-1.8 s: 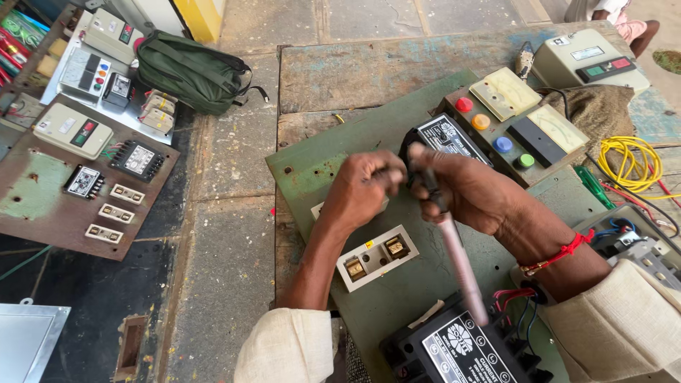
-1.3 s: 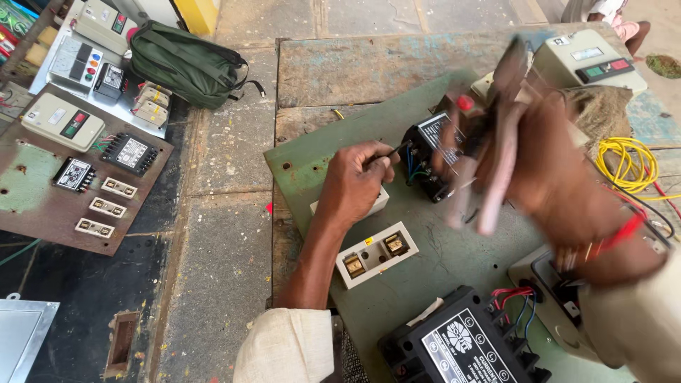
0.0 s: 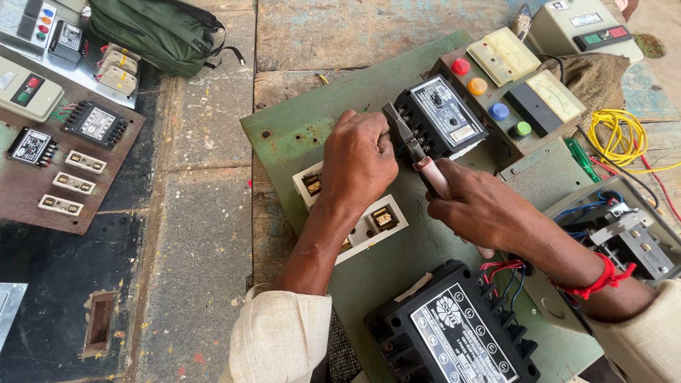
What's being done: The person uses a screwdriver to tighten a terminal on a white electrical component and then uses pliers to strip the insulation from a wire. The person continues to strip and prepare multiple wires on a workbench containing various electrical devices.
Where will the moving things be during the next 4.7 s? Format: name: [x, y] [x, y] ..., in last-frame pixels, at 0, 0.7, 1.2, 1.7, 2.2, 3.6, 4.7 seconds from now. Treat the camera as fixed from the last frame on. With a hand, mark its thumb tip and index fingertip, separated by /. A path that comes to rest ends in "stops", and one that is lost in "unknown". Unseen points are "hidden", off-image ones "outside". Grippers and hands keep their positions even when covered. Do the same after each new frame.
pliers with pink handles: [428, 170] [426, 169] [440, 196] [444, 176] [470, 190] [491, 114] [430, 171]
black wire with stripped copper end: [387, 134] [383, 133] [379, 145] hidden hidden [381, 129] [385, 140]
left hand: [380, 137]/[381, 139] [382, 132]/[379, 132] [393, 150]/[396, 140] [374, 167]/[384, 144] [378, 168]/[377, 154] [383, 138]/[380, 142] [384, 146]/[387, 142]
right hand: [427, 206]/[433, 187] [408, 192]/[414, 166] [398, 148]/[391, 127] [390, 166]/[392, 149] [377, 197]/[393, 185] [470, 135]/[461, 125] [424, 195]/[444, 188]

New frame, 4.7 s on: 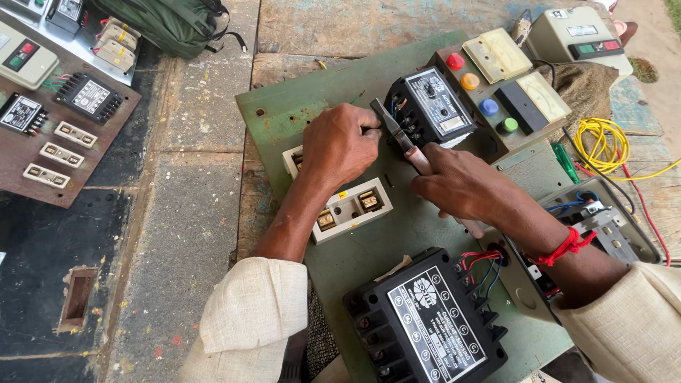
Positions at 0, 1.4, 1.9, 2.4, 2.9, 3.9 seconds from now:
pliers with pink handles: [418, 161] [413, 185] [421, 171] [419, 171] [473, 141] [453, 179]
black wire with stripped copper end: [377, 128] hidden hidden hidden hidden [374, 113]
left hand: [375, 133]/[378, 129] [363, 168]/[374, 140] [352, 169]/[368, 156] [361, 166]/[366, 154] [364, 154]/[365, 152] [371, 127]/[369, 124]
right hand: [411, 183]/[431, 178] [379, 172]/[382, 151] [381, 185]/[371, 150] [358, 168]/[369, 151] [414, 110]/[419, 109] [433, 190]/[417, 173]

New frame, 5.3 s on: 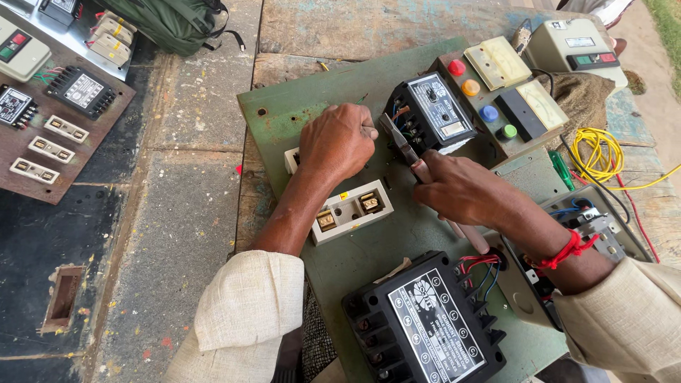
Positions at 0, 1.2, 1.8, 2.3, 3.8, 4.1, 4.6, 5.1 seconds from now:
pliers with pink handles: [425, 173] [412, 173] [408, 187] [399, 185] [461, 196] [444, 203] stops
black wire with stripped copper end: [387, 123] [392, 130] hidden hidden [382, 138] [384, 135] [372, 135] [371, 114]
left hand: [372, 132]/[365, 135] [366, 139]/[372, 136] [365, 136]/[374, 133] [362, 168]/[357, 117] [368, 152]/[370, 142] [377, 155]/[369, 146] [376, 157]/[377, 139] [365, 127]/[370, 132]
right hand: [414, 195]/[430, 183] [391, 182]/[399, 155] [372, 125]/[375, 117] [361, 150]/[362, 144] [384, 196]/[407, 191] [408, 142]/[413, 141] [379, 137]/[381, 127] [385, 159]/[392, 150]

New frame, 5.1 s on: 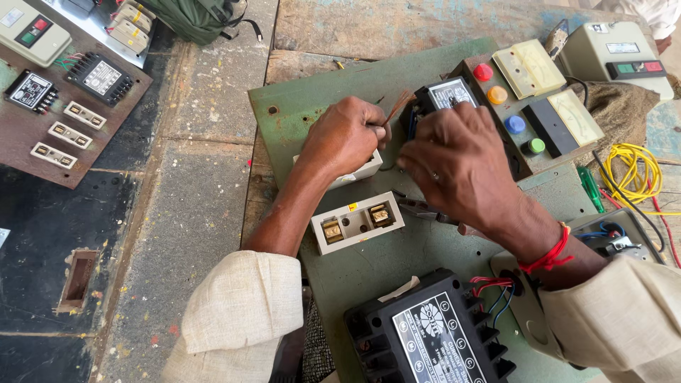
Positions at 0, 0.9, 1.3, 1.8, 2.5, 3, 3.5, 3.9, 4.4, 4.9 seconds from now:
black wire with stripped copper end: [389, 118] [390, 140] [392, 138] [392, 142] [394, 140] [397, 136] stops
left hand: [382, 131]/[387, 137] [384, 149]/[392, 144] [382, 151]/[391, 145] [382, 150]/[384, 153] [386, 154]/[388, 145] [391, 149]/[390, 144] [390, 143]/[387, 144] [392, 143]/[395, 134] [385, 151]/[389, 139] [382, 143]/[392, 139]
right hand: [401, 167]/[410, 158] [399, 144]/[396, 133] [399, 140]/[402, 131] [399, 136]/[401, 128] [406, 127]/[406, 124] [405, 123]/[408, 122] [406, 134]/[402, 122] [405, 130]/[410, 126] [408, 126]/[415, 124] [409, 128]/[416, 125]

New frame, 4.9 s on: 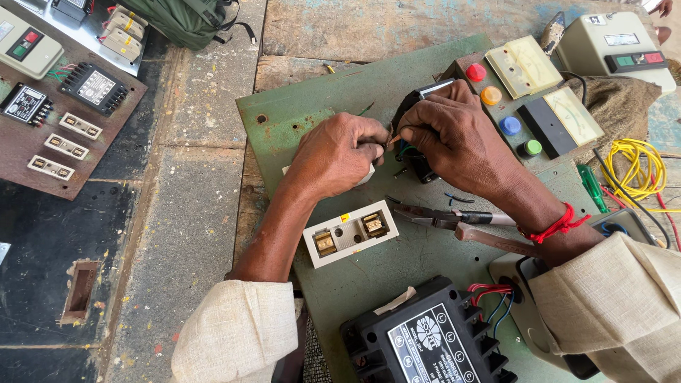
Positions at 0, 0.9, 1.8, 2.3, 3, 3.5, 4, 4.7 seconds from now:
black wire with stripped copper end: [390, 140] [387, 144] [384, 125] [387, 145] [376, 136] [368, 138] [364, 139] [364, 146]
left hand: [377, 151]/[388, 146] [381, 160]/[379, 150] [370, 143]/[375, 140] [381, 162]/[381, 156] [372, 155]/[375, 148] [371, 148]/[366, 151] [372, 144]/[369, 143] [363, 132]/[359, 133]
right hand: [405, 137]/[412, 133] [394, 143]/[396, 131] [400, 130]/[407, 125] [398, 134]/[404, 126] [391, 148]/[395, 136] [395, 158]/[408, 154] [395, 178]/[390, 167] [389, 185]/[407, 178]

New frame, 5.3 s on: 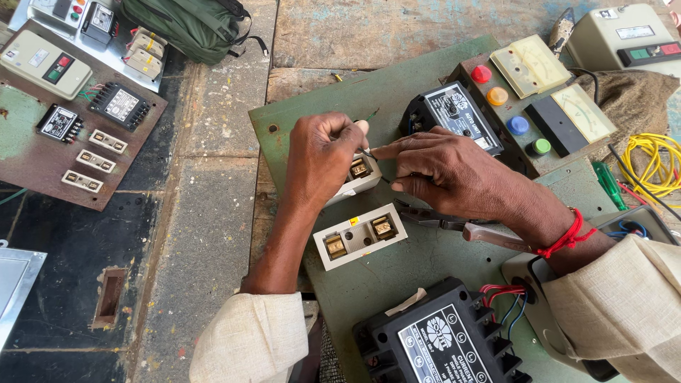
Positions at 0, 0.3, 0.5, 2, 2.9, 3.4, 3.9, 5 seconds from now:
black wire with stripped copper end: [369, 153] [369, 155] [368, 156] [363, 160] [389, 166] [408, 148] [411, 145] [409, 159]
left hand: [366, 128]/[363, 149] [363, 149]/[357, 151] [355, 150]/[344, 157] [344, 177]/[340, 180] [351, 163]/[350, 171] [410, 136]/[390, 140] [384, 156]/[387, 136] [393, 147]/[397, 141]
right hand: [394, 188]/[411, 184] [395, 187]/[414, 183] [394, 190]/[413, 183] [393, 184]/[374, 157] [405, 160]/[419, 156] [420, 139]/[430, 128] [418, 138]/[430, 130] [471, 232]/[479, 205]

